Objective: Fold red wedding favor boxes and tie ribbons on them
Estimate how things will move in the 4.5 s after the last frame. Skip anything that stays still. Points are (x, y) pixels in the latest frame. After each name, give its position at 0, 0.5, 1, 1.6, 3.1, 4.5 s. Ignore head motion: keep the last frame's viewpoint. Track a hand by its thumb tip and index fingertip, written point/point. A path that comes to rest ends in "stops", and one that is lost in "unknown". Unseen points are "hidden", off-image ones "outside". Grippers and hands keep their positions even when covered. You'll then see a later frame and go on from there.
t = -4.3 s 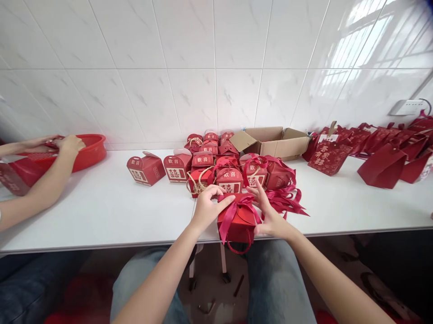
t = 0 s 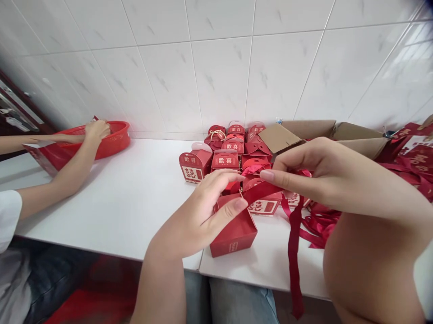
red satin ribbon: (294, 229) (282, 232) (279, 231) (280, 227) (277, 228) (261, 253)
left hand: (241, 200)/(245, 183) (243, 193)/(241, 208) (233, 188)/(236, 200) (235, 194)/(235, 200) (227, 187)/(229, 196) (208, 221)/(203, 201)
right hand: (258, 182)/(298, 197) (264, 198)/(253, 183) (246, 201)/(260, 200) (266, 184)/(287, 187) (241, 179)/(242, 186) (211, 207)/(216, 212)

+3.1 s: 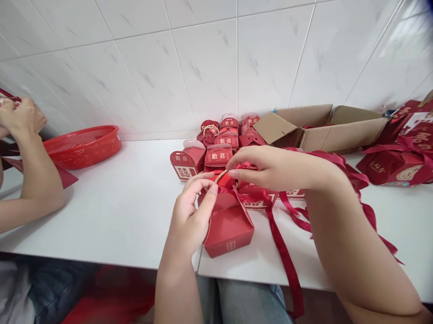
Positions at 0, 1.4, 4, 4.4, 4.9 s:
red favor box with rounded flaps: (228, 225) (227, 229) (208, 235) (209, 248) (263, 233)
red satin ribbon: (273, 225) (257, 254) (198, 215) (217, 210) (278, 215)
left hand: (217, 185)/(220, 194) (199, 224)/(194, 202) (86, 182)/(42, 182) (159, 87)/(161, 65) (197, 72)/(196, 57)
right hand: (231, 176)/(234, 183) (201, 209)/(208, 213) (308, 173)/(304, 178) unknown

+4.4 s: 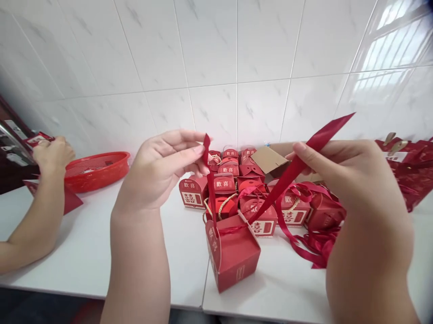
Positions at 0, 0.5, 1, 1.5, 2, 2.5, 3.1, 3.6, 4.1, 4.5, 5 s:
red favor box with rounded flaps: (234, 252) (262, 263) (259, 259) stops
red satin ribbon: (237, 228) (275, 229) (267, 222) (268, 229) (266, 226) (258, 227) (253, 230) (254, 230) (255, 230) (254, 232) (251, 234)
left hand: (205, 153)/(206, 141) (225, 145)/(227, 141) (225, 144)/(232, 140) (234, 136)/(235, 134) (224, 124)/(221, 122) (226, 134)/(246, 112) (225, 135)/(247, 136) (236, 141)/(248, 123) (250, 149)/(253, 125) (268, 160)/(258, 148) (264, 162)/(248, 137)

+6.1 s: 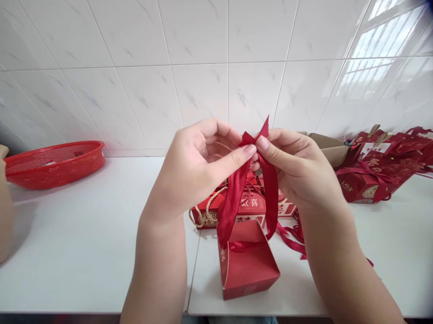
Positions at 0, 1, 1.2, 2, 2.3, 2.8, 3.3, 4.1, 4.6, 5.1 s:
red favor box with rounded flaps: (248, 261) (248, 261) (248, 261) (248, 261) (248, 261) (248, 261) (256, 294) (245, 264) (245, 262) (257, 282)
red satin ribbon: (244, 245) (235, 196) (242, 186) (249, 183) (252, 180) (253, 212) (247, 236) (241, 235) (242, 240) (252, 256)
left hand: (260, 152)/(252, 150) (248, 172)/(234, 194) (236, 183)/(247, 193) (238, 179)/(247, 176) (223, 177)/(222, 160) (179, 212)/(163, 199) (151, 241)/(139, 228) (159, 261)/(153, 251) (154, 263)/(152, 254) (210, 257)/(211, 241)
right hand: (256, 138)/(247, 147) (255, 186)/(251, 204) (252, 186)/(253, 202) (260, 183)/(265, 200) (266, 180)/(258, 178) (313, 197)/(309, 198) (324, 229)/(319, 232) (328, 253)/(333, 263) (344, 254)/(347, 264) (361, 258)/(350, 249)

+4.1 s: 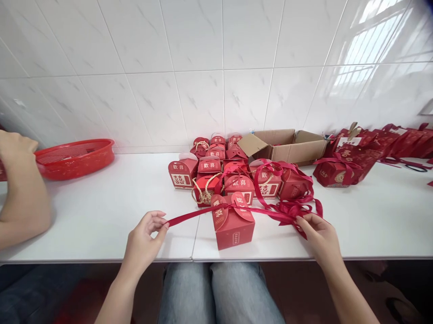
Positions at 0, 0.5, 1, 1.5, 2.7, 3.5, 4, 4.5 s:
red satin ribbon: (231, 206) (232, 210) (236, 210) (235, 207) (232, 205) (237, 207) (250, 196) (242, 196)
left hand: (169, 223)/(164, 218) (166, 225)/(163, 220) (206, 208)/(207, 202) (231, 210)/(227, 209) (225, 204)/(210, 215) (224, 207)/(212, 212) (240, 196)/(236, 196) (232, 191)/(230, 190)
right hand: (296, 217)/(301, 226) (309, 219)/(313, 228) (307, 208)/(302, 205) (242, 211)/(235, 205) (241, 206)/(251, 208) (252, 200)/(267, 214) (257, 200)/(250, 200) (241, 201)/(242, 206)

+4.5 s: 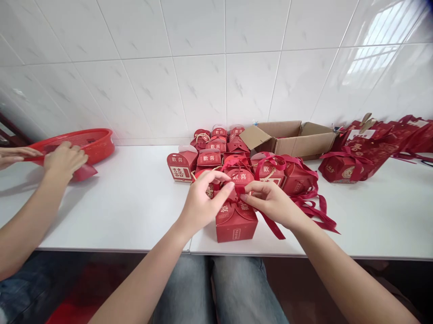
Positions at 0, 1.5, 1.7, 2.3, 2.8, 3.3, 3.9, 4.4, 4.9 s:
red favor box with rounded flaps: (236, 220) (234, 221) (234, 220) (233, 221) (233, 221) (234, 219) (230, 222) stops
red satin ribbon: (241, 191) (237, 198) (236, 194) (231, 192) (232, 192) (238, 205) (231, 204) stops
left hand: (230, 186)/(228, 184) (235, 197)/(229, 196) (231, 192)/(230, 196) (229, 192)/(222, 187) (228, 197)/(229, 187) (230, 204)/(231, 202) (223, 200)/(229, 201) (222, 200)/(227, 200) (220, 200)/(223, 201)
right hand: (239, 196)/(241, 201) (232, 200)/(242, 213) (231, 200)/(235, 211) (236, 196)/(230, 198) (237, 193)/(236, 202) (235, 193)/(231, 203) (245, 199)/(243, 199) (238, 201)/(227, 201) (245, 200)/(237, 198)

